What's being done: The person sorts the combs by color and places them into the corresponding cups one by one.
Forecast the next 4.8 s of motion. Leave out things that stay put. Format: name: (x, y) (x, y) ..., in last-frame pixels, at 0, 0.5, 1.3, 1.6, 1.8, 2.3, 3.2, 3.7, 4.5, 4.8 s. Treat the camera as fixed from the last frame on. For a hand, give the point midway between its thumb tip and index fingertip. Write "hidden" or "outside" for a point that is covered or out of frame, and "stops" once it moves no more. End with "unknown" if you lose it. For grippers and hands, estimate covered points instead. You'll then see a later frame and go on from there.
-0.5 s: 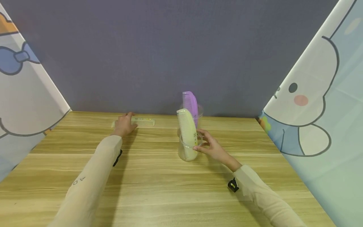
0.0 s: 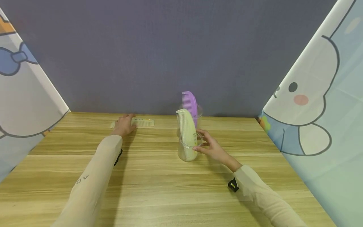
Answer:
cream comb with yellow print: (134, 123) (134, 123) (134, 123) (134, 123) (134, 122) (134, 122) (133, 123) (134, 125) (138, 120) (142, 119)
left hand: (132, 120) (133, 120) (134, 121) (134, 122) (134, 122) (134, 122) (133, 122) (133, 121) (137, 113) (140, 112)

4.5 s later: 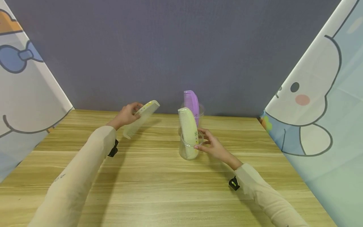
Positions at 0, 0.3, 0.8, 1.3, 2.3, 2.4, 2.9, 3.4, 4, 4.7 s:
cream comb with yellow print: (141, 118) (145, 117) (152, 118) (159, 118) (172, 112) (174, 112) (181, 110) (187, 118) (188, 127) (188, 130)
left hand: (139, 111) (142, 111) (147, 113) (153, 113) (167, 108) (169, 108) (176, 107) (183, 115) (183, 123) (182, 122)

